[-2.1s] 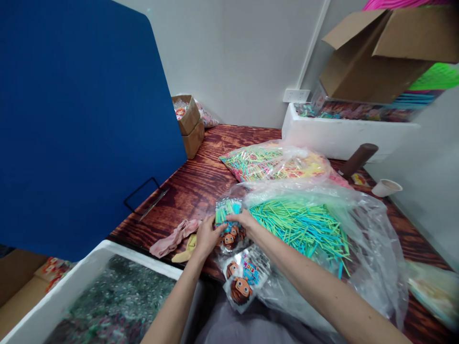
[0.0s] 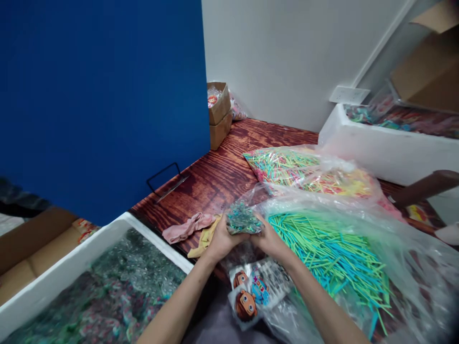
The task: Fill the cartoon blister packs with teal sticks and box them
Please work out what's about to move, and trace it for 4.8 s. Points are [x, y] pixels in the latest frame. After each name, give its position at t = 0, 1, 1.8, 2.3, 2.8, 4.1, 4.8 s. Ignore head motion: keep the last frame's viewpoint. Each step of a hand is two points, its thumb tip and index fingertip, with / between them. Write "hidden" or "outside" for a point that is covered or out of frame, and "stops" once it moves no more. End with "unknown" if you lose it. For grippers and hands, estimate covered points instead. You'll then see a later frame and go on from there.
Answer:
stack of filled cartoon packs: [243, 221] outside outside outside hidden outside hidden
left hand: [249, 234]/[239, 214] outside outside unknown
right hand: [252, 236]/[240, 212] outside outside outside unknown

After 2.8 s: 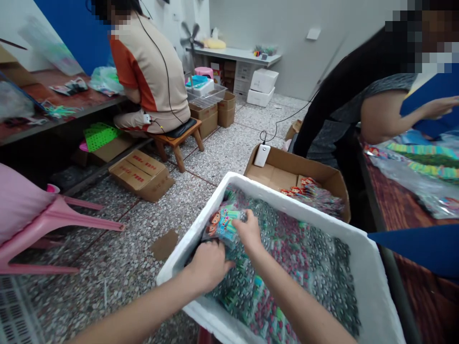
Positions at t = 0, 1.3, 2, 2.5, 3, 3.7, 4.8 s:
left hand: [232, 258]/[222, 251] [217, 224]/[226, 211] [232, 232]/[218, 208] [223, 233]/[219, 226] [228, 225]/[216, 212] [237, 204]/[235, 200] [227, 235]/[223, 224]

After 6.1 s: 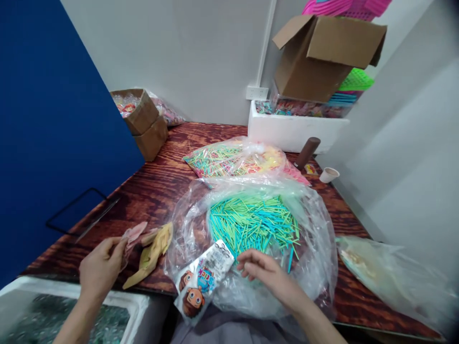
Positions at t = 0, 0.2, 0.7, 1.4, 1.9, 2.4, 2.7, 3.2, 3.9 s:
pink cloth: [134, 236] [137, 236] [160, 242] [160, 243] [143, 261] stops
yellow cloth: [152, 253] [152, 253] [154, 234] [153, 235] [148, 240] stops
bunch of teal and green sticks: hidden hidden hidden hidden [237, 203] [238, 247] [242, 239] hidden hidden
left hand: [125, 240]/[126, 243] [127, 238]/[126, 250] [155, 250]/[156, 251] [156, 248]/[156, 248] [178, 231]/[180, 227] [234, 213]/[233, 206] [238, 215]/[233, 200] [223, 219]/[214, 202] [288, 254]/[288, 229]
right hand: [245, 266]/[240, 263] [253, 240]/[248, 240] [218, 220]/[220, 220] [225, 214]/[224, 214] [234, 208]/[235, 212] [226, 233]/[229, 239] [231, 227]/[227, 231] [237, 227]/[234, 227] [261, 254]/[255, 259]

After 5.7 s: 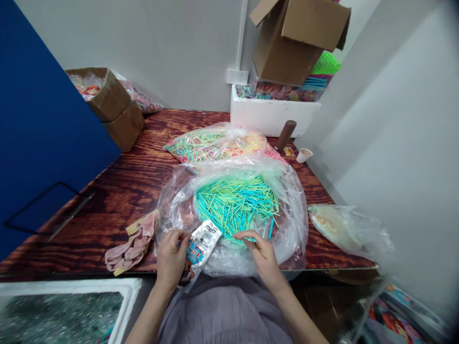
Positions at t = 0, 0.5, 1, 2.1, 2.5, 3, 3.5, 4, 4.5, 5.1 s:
bunch of teal and green sticks: [250, 239] [254, 238] [258, 235] [257, 202] [233, 213] [226, 219] [224, 231] [211, 258] [203, 263] [179, 199]
cartoon blister pack: [196, 252] [192, 255] [188, 258] [204, 256] [207, 264] [210, 265] [215, 263] [209, 262] [199, 266] [180, 206]
left hand: [188, 235]/[188, 238] [189, 232]/[193, 230] [184, 237]/[187, 237] [207, 248]/[214, 246] [213, 249]/[218, 250] [213, 250]/[217, 247] [216, 248]/[219, 241] [209, 245]/[211, 245] [205, 252]/[208, 253] [175, 189]/[177, 191]
right hand: [246, 240]/[237, 238] [251, 240]/[241, 237] [256, 232]/[251, 232] [252, 204]/[250, 207] [232, 206]/[230, 207] [227, 209]/[224, 215] [218, 238]/[217, 215] [218, 249]/[213, 253] [209, 248]/[202, 252] [221, 208]/[218, 212]

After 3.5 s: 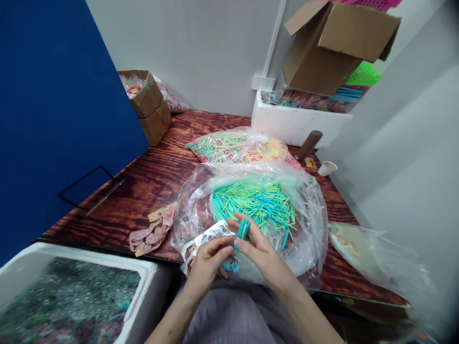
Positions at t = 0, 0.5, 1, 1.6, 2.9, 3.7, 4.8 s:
bunch of teal and green sticks: [242, 232] [228, 256] [221, 259] [198, 196] stops
cartoon blister pack: [229, 262] [225, 259] [216, 262] [198, 202] stops
bunch of teal and green sticks: hidden hidden hidden hidden hidden [252, 210] [259, 250]
left hand: [232, 247]/[234, 242] [226, 243]/[227, 243] [224, 249]/[225, 251] [196, 185]/[197, 187] [206, 201]/[209, 197] [240, 202]/[241, 212] [256, 221]/[257, 218]
right hand: [237, 238]/[237, 216] [236, 249]/[231, 252] [229, 246]/[222, 248] [238, 210]/[233, 213] [239, 190]/[238, 195] [248, 196]/[247, 201] [253, 236]/[251, 238]

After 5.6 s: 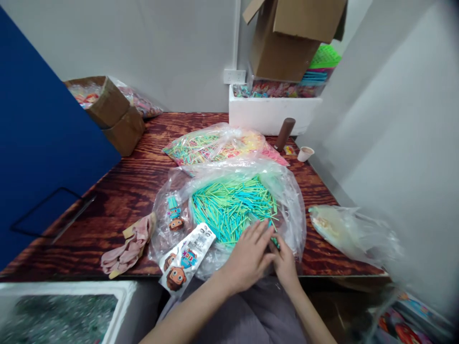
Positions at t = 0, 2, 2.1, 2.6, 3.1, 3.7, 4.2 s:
pink cloth: [127, 248] [134, 227] [138, 227] [122, 226] [119, 243] stops
yellow cloth: [129, 231] [122, 230] [126, 232] [138, 232] [134, 243] stops
bunch of teal and green sticks: [275, 240] [267, 238] [267, 238] [266, 237] [269, 241] [250, 240] [242, 241]
cartoon blister pack: [188, 258] [188, 258] [188, 258] [188, 258] [190, 253] [185, 253] [168, 259]
left hand: [272, 256]/[273, 229] [133, 243]/[129, 236] [129, 243]/[130, 240] [122, 235]/[122, 244] [184, 249]/[184, 239] [181, 239]/[181, 242] [171, 235]/[173, 236]
right hand: [267, 240]/[264, 237] [261, 239]/[258, 238] [260, 239]/[258, 238] [260, 239]/[257, 238] [262, 239]/[259, 237] [242, 238]/[235, 236] [235, 239]/[227, 238]

